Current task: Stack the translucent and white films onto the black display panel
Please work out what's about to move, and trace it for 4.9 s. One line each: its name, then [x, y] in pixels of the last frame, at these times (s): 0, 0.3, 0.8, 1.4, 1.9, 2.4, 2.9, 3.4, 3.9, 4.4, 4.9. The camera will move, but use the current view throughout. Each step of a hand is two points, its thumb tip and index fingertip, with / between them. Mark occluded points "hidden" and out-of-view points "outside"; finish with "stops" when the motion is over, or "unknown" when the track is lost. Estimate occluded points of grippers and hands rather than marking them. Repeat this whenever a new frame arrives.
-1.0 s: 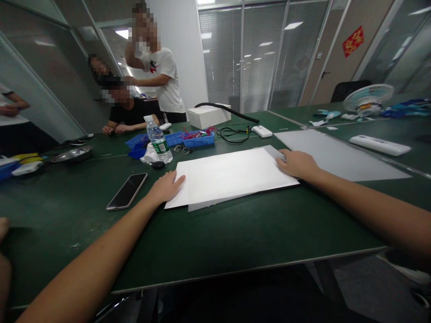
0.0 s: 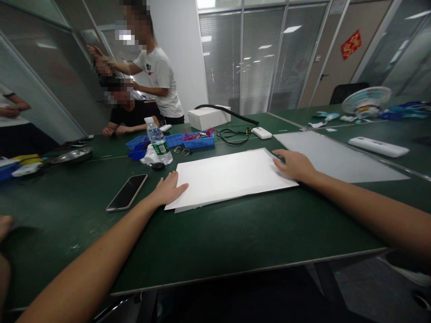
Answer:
translucent film sheet: [330, 155] [330, 155] [330, 155] [330, 155] [330, 155] [330, 154] [319, 143] [229, 171] [227, 177] stops
left hand: [187, 184]/[179, 173] [184, 183]/[179, 173] [180, 182]/[180, 173] [179, 181]/[180, 175] [180, 181]/[180, 176] [180, 181]/[180, 177] [180, 181]/[180, 177] [180, 182]/[181, 176] [180, 182]/[181, 177] [181, 181]/[181, 177] [185, 180]/[182, 178]
right hand: [273, 160]/[272, 152] [274, 160]/[271, 152] [272, 161]/[268, 154] [272, 163]/[268, 157] [300, 160]/[307, 154] [301, 157]/[307, 152] [298, 150]/[305, 144] [269, 177]/[263, 176] [271, 182]/[266, 179] [276, 164]/[272, 161] [273, 166]/[274, 160]

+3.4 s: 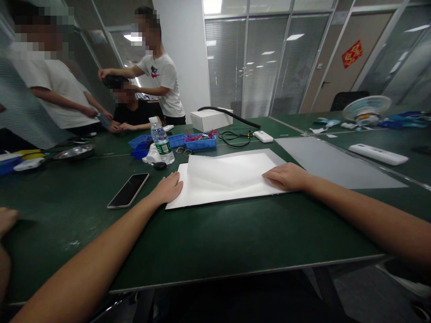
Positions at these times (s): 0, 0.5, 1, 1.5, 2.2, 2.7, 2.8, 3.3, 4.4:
right hand: [270, 180]/[264, 179] [272, 185]/[267, 183] [278, 168]/[274, 164] [274, 170]/[275, 164] [275, 169]/[276, 162] [274, 166]/[274, 162] [275, 165]/[273, 161] [274, 165]/[271, 163] [270, 194]/[256, 179]

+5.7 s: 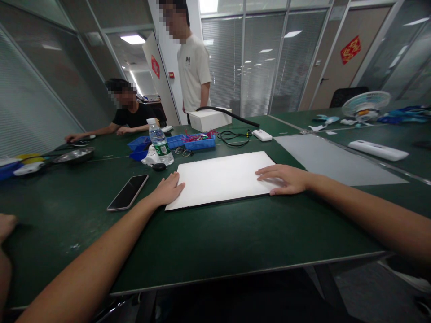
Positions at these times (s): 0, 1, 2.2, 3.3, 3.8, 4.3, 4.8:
translucent film sheet: [330, 158] [330, 158] [329, 159] [327, 159] [326, 159] [323, 147] [259, 167]
right hand: [272, 194]/[257, 181] [272, 179]/[263, 168] [295, 163]/[300, 158] unknown

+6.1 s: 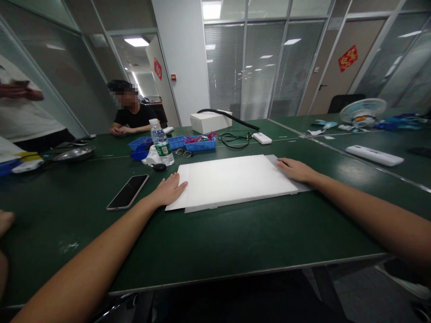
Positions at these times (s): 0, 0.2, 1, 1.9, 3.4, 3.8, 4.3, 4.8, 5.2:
translucent film sheet: [239, 180] [239, 180] [230, 181] [231, 177] [227, 178] stops
left hand: [186, 182]/[180, 175] [187, 183]/[180, 174] [185, 184]/[180, 175] [187, 182]/[181, 177] [183, 183]/[181, 179] [183, 183]/[181, 179] [185, 183]/[182, 179] [193, 186]/[191, 175] [200, 210]/[206, 187]
right hand: [277, 167]/[278, 162] [279, 163]/[284, 160] [275, 165]/[274, 154] [276, 161]/[277, 160] [273, 165]/[272, 163] [272, 166]/[272, 165] [272, 167]/[272, 165] [271, 169]/[270, 166] [269, 170]/[269, 167]

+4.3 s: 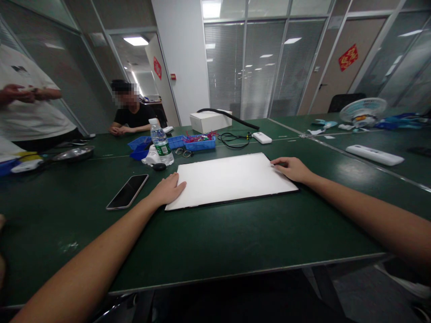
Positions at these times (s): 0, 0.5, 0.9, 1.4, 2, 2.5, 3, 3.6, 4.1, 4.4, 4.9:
left hand: [185, 183]/[182, 178] [193, 185]/[191, 175] [200, 210]/[206, 187] [201, 208]/[205, 188] [200, 208]/[205, 188] [200, 208]/[204, 188] [198, 210]/[204, 189] [196, 210]/[203, 190] [194, 209]/[200, 189] [191, 209]/[198, 189] [188, 209]/[195, 187]
right hand: [272, 166]/[272, 164] [270, 169]/[270, 165] [269, 170]/[269, 166] [271, 176]/[263, 170] [272, 198]/[255, 177] stops

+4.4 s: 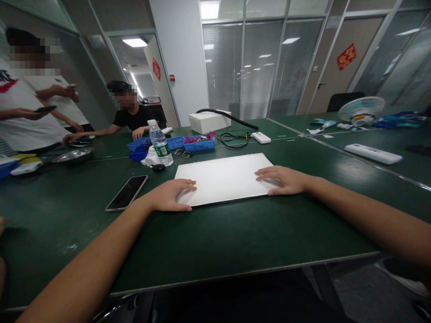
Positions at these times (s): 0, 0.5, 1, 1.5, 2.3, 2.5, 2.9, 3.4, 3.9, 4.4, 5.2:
left hand: [191, 210]/[197, 189] [187, 209]/[195, 188] [187, 210]/[194, 188] [186, 185]/[188, 174] [186, 185]/[180, 174] [187, 186]/[181, 174] [189, 189]/[181, 176] [189, 189]/[182, 175] [188, 189]/[182, 175] stops
right hand: [270, 196]/[256, 180] [271, 196]/[256, 180] [270, 195]/[256, 180] [269, 168]/[266, 163] [269, 166]/[268, 163] [271, 161]/[269, 160] [279, 152]/[272, 155] [286, 154]/[274, 149] [285, 158]/[279, 152] [279, 164]/[278, 165] [280, 162]/[272, 158]

